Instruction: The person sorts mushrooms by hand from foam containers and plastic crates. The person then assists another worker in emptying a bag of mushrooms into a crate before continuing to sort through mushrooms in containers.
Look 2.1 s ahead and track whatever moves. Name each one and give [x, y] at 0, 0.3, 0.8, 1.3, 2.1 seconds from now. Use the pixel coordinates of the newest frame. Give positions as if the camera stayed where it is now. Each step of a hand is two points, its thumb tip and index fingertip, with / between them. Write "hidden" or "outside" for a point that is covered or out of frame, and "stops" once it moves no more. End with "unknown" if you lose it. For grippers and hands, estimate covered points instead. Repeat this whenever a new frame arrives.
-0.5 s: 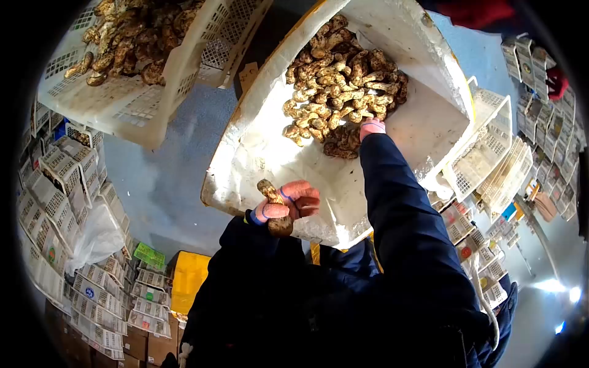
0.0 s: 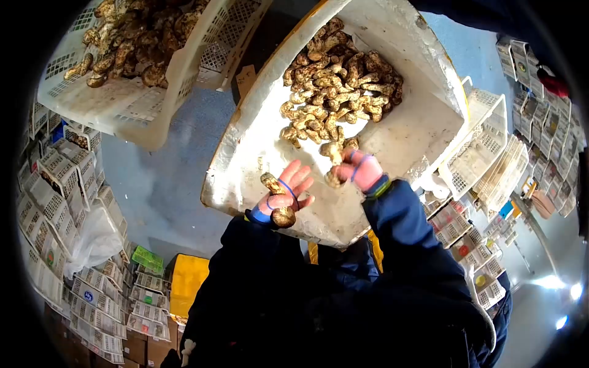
brown-capped mushroom with mottled stem: [278, 200] [276, 215] [277, 204] [273, 213] [275, 207]
long-stemmed mushroom: [335, 166] [299, 208] [297, 189] [299, 202] [296, 192]
tan-capped mushroom: hidden hidden [330, 142] [290, 220] [284, 198]
left hand: [289, 201]/[300, 164] [283, 225]/[314, 193] [282, 207]/[307, 173] [286, 227]/[317, 215] [281, 217]/[308, 184]
right hand: [338, 164]/[340, 156] [304, 148]/[305, 137] [328, 143]/[330, 126] [371, 123]/[367, 122] [334, 178]/[338, 159]

